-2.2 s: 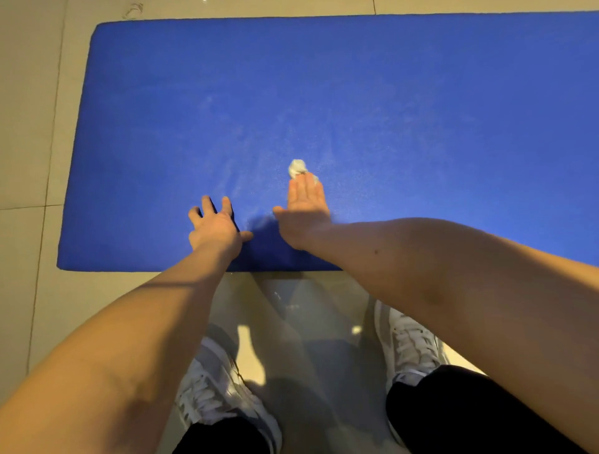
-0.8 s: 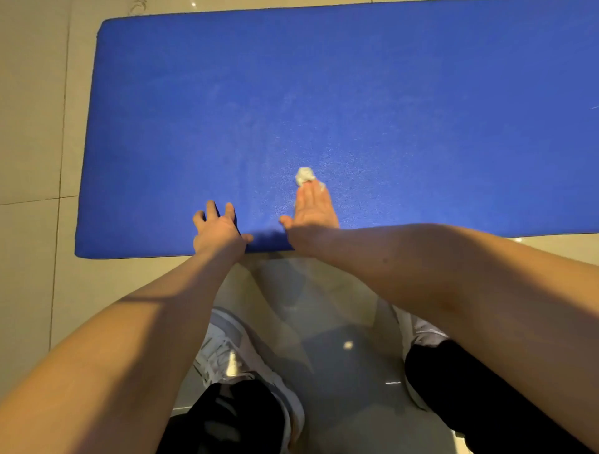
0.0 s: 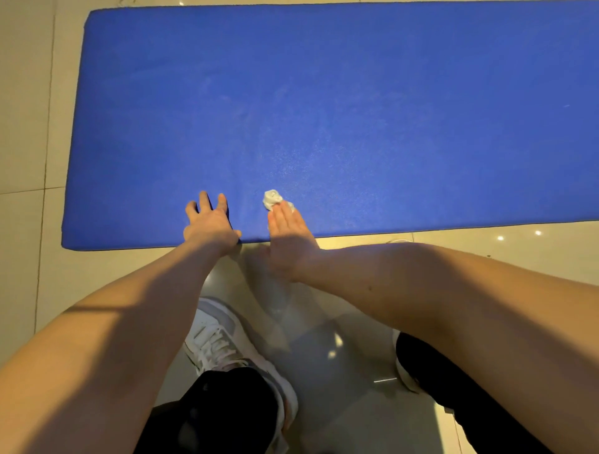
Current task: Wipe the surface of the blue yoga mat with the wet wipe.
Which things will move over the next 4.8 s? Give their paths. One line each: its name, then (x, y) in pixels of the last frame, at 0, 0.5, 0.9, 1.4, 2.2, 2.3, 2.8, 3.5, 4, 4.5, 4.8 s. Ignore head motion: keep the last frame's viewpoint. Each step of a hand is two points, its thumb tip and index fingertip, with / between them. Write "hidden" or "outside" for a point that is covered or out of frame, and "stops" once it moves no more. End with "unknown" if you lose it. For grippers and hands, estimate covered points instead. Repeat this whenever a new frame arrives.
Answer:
white wet wipe: (274, 199) (320, 201) (288, 225) (299, 236) (420, 218) (414, 218) (333, 215) (235, 224) (254, 189) (246, 242) (250, 241)
left hand: (236, 231)/(218, 195) (235, 231)/(217, 198) (236, 230)/(218, 197) (242, 234)/(225, 217) (267, 230)/(244, 215) (268, 230)/(245, 216) (259, 229)/(243, 216) (219, 228)/(203, 221) (224, 227)/(201, 215) (220, 233)/(210, 227) (240, 242)/(240, 247)
right hand: (263, 247)/(275, 212) (322, 234)/(325, 209) (305, 246)/(289, 239) (316, 237)/(307, 236) (427, 229)/(426, 219) (420, 229)/(419, 221) (346, 225)/(343, 226) (248, 232)/(252, 234) (263, 201)/(259, 199) (247, 233)/(257, 240) (262, 238)/(258, 237)

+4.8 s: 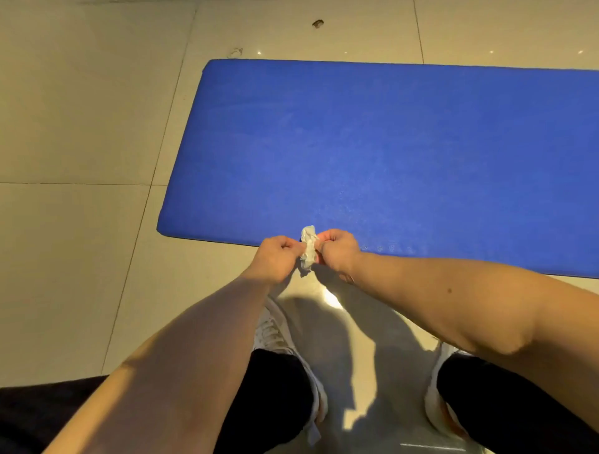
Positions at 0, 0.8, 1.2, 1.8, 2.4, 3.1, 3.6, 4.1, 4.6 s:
white wet wipe: (308, 247) (299, 243) (285, 218) (305, 216) (314, 226) (304, 219) (277, 212) (271, 208) (314, 192)
left hand: (300, 246)/(299, 250) (271, 243)/(264, 234) (272, 236)/(272, 230) (284, 212)/(285, 219) (257, 231)/(242, 216) (260, 238)/(239, 212) (244, 232)/(238, 211) (244, 230)/(238, 212) (247, 233)/(232, 206)
right hand: (318, 246)/(316, 245) (323, 246)/(319, 209) (303, 207)/(283, 204) (317, 209)/(312, 208) (321, 230)/(317, 225) (295, 254)/(299, 225) (287, 242)/(274, 211) (266, 242)/(269, 214) (314, 224)/(317, 195)

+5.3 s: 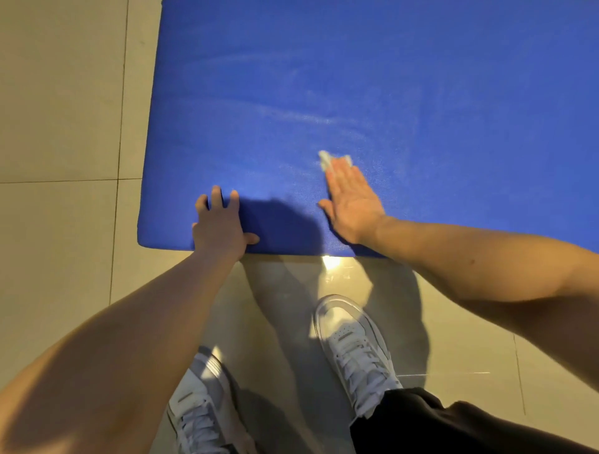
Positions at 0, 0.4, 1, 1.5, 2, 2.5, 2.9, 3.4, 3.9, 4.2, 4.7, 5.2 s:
white wet wipe: (331, 161) (270, 175) (319, 144) (337, 122) (274, 135) (301, 112) (281, 121) (281, 120) (332, 79) (271, 98) (284, 71) (324, 35)
left hand: (255, 236)/(233, 194) (256, 236)/(232, 193) (256, 230)/(232, 193) (262, 193)/(238, 151) (263, 192)/(238, 149) (261, 192)/(236, 151) (259, 161)/(232, 141) (260, 157)/(240, 99) (260, 158)/(240, 100) (261, 157)/(240, 99) (256, 124)/(223, 72) (257, 126)/(225, 68)
right hand: (326, 198)/(335, 159) (264, 220)/(271, 184) (289, 188)/(306, 153) (321, 158)/(335, 124) (274, 178)/(273, 137) (280, 156)/(295, 117) (280, 165)/(283, 128) (269, 166)/(274, 131) (308, 111)/(331, 88) (273, 142)/(274, 105) (269, 115)/(279, 78) (295, 72)/(316, 49)

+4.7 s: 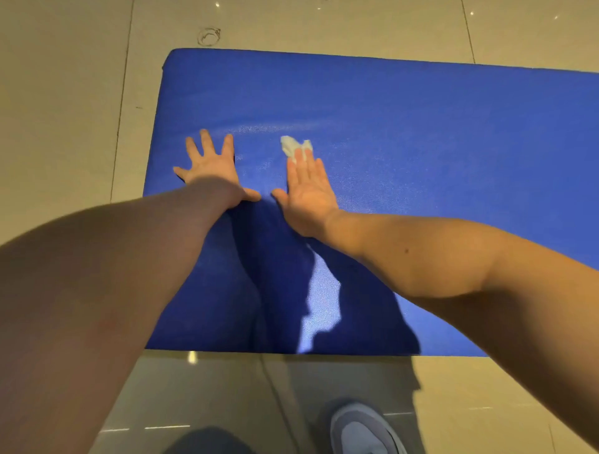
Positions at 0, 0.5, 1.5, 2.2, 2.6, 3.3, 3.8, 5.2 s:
white wet wipe: (295, 147) (337, 108) (282, 95) (313, 59) (305, 47) (323, 43) (342, 76) (270, 271)
left hand: (263, 199)/(228, 144) (264, 201)/(230, 139) (262, 200)/(230, 137) (262, 198)/(230, 137) (263, 197)/(230, 135) (262, 197)/(229, 135) (264, 198)/(230, 135) (223, 328)/(194, 286)
right hand: (277, 192)/(289, 153) (305, 145)/(328, 120) (279, 133)/(284, 94) (296, 93)/(309, 65) (273, 72)/(299, 56) (299, 78)/(320, 62) (321, 102)/(341, 84) (280, 295)/(278, 290)

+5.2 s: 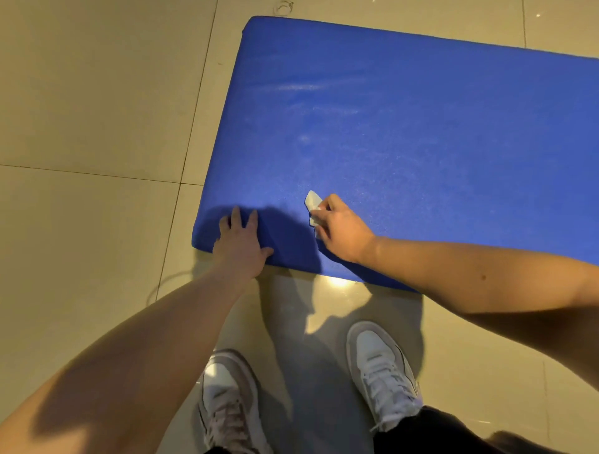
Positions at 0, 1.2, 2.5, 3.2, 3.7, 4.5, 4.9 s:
white wet wipe: (314, 205) (282, 229) (299, 230) (315, 251) (250, 254) (256, 241) (288, 246)
left hand: (270, 246)/(251, 209) (280, 243)/(274, 224) (251, 233)/(240, 215) (246, 243)/(236, 209) (236, 257)/(229, 221) (243, 246)/(224, 202) (246, 245)/(226, 200)
right hand: (321, 225)/(318, 223) (302, 221)/(286, 206) (308, 230)/(306, 228) (331, 260)/(321, 258) (272, 259)/(263, 262) (264, 254)/(265, 252) (311, 254)/(300, 254)

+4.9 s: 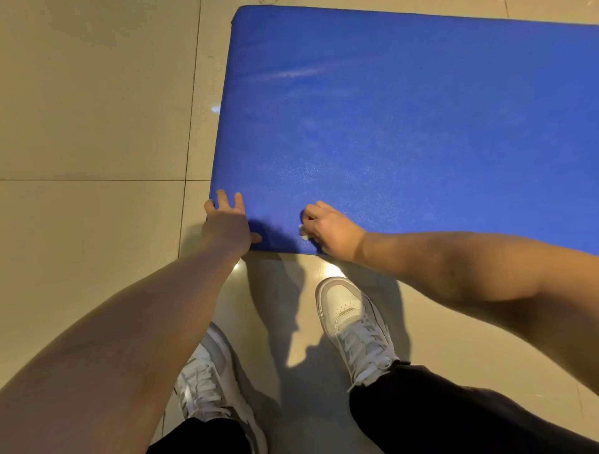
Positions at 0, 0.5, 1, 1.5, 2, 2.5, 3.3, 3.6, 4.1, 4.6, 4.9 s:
white wet wipe: (304, 232) (289, 217) (345, 195) (284, 203) (326, 175) (327, 166) (332, 152) (315, 149) (342, 131) (282, 137) (346, 121)
left hand: (262, 236)/(236, 193) (259, 235)/(237, 194) (267, 223)/(243, 182) (266, 223)/(245, 178) (268, 224)/(259, 171) (268, 223)/(258, 171) (268, 223)/(258, 173) (265, 199)/(252, 174) (256, 183)/(256, 138) stops
right hand: (328, 237)/(317, 238) (301, 223)/(295, 223) (355, 204)/(349, 200) (286, 208)/(297, 206) (320, 185)/(324, 186) (335, 178)/(329, 170) (334, 160)/(340, 164) (308, 168)/(306, 168) (341, 140)/(347, 146) (288, 154)/(285, 156) (345, 130)/(347, 131)

